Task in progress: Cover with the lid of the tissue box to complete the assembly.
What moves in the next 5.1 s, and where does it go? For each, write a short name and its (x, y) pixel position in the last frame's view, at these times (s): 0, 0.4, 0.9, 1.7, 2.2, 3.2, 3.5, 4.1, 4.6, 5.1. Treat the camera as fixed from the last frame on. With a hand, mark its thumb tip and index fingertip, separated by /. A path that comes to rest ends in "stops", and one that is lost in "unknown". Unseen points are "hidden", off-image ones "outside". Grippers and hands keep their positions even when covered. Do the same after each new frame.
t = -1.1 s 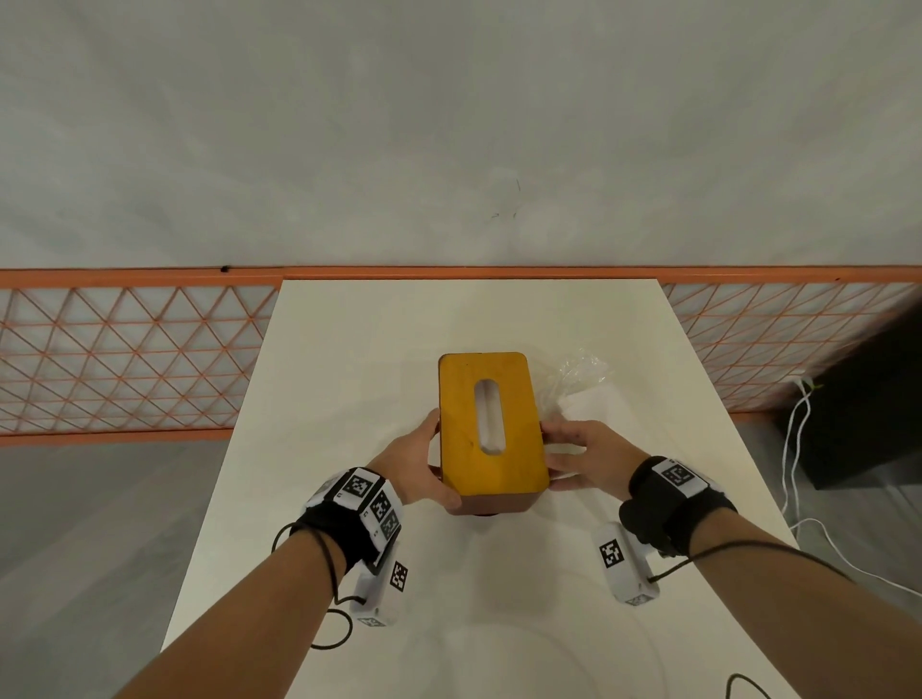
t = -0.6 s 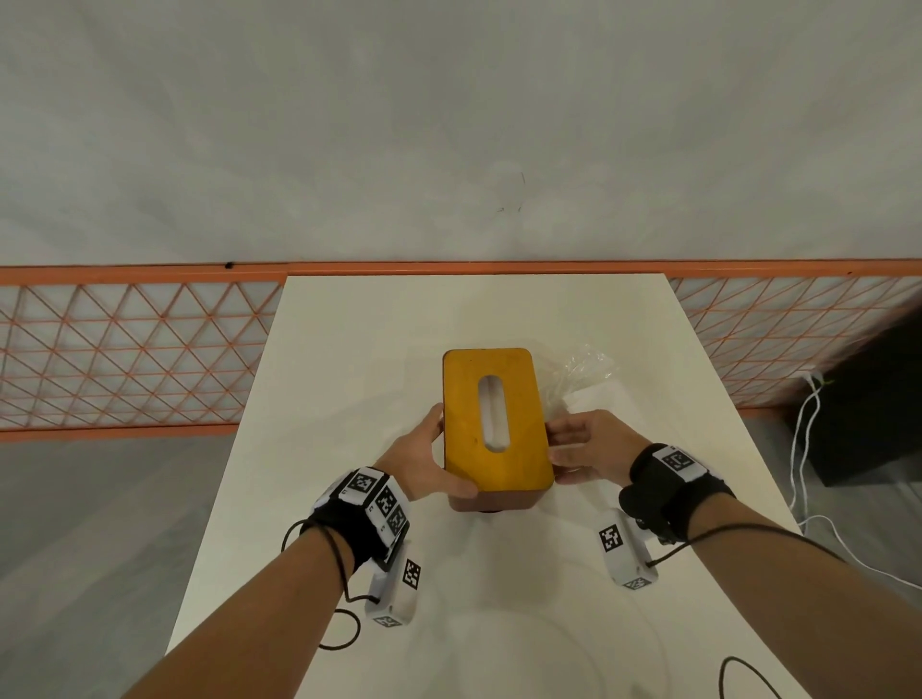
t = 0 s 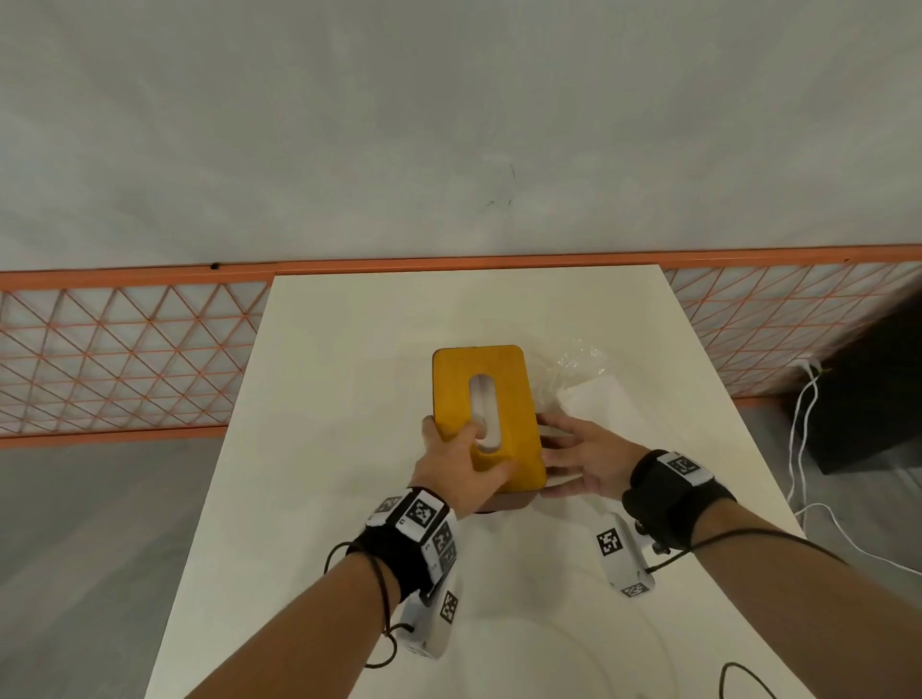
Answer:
left hand: (512, 463)/(485, 430) (488, 425)/(432, 403) (485, 436)/(448, 407) (476, 401)/(423, 409) (455, 414)/(453, 409) (453, 420)/(440, 388) (455, 424)/(442, 385) (469, 423)/(447, 362) (478, 492)/(452, 394) (470, 506)/(447, 421)
right hand: (535, 461)/(525, 421) (537, 458)/(527, 422) (525, 467)/(534, 413) (539, 401)/(533, 397) (534, 406)/(538, 392) (528, 409)/(538, 401) (522, 416)/(538, 392) (515, 410)/(518, 350) (515, 464)/(525, 392) (520, 503)/(519, 411)

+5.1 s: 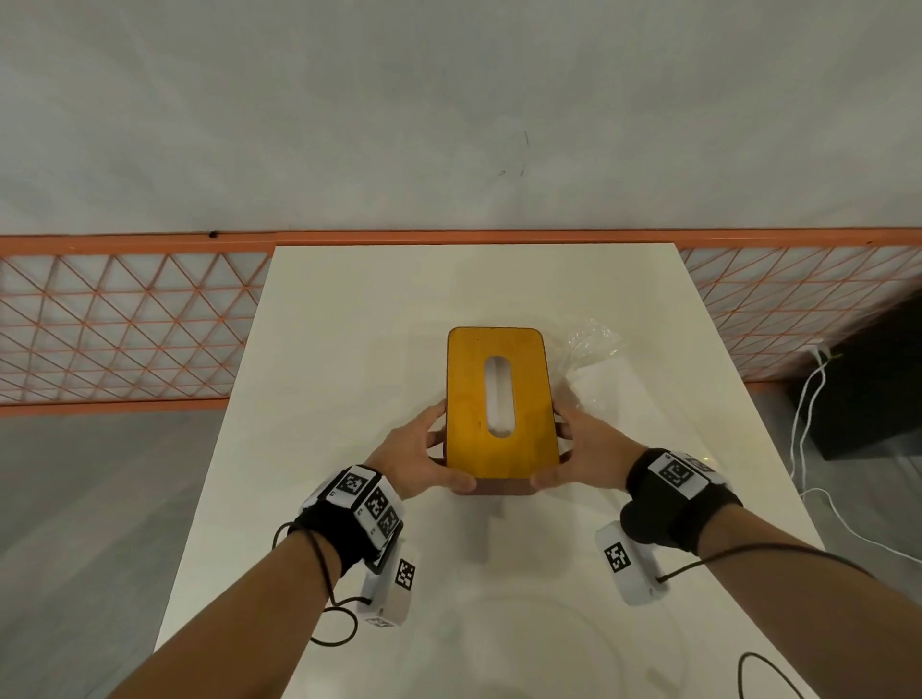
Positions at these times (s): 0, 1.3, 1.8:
left hand: (477, 487)/(454, 400) (472, 453)/(448, 404) (468, 450)/(445, 385)
right hand: (527, 485)/(528, 392) (516, 435)/(532, 407) (513, 434)/(526, 398)

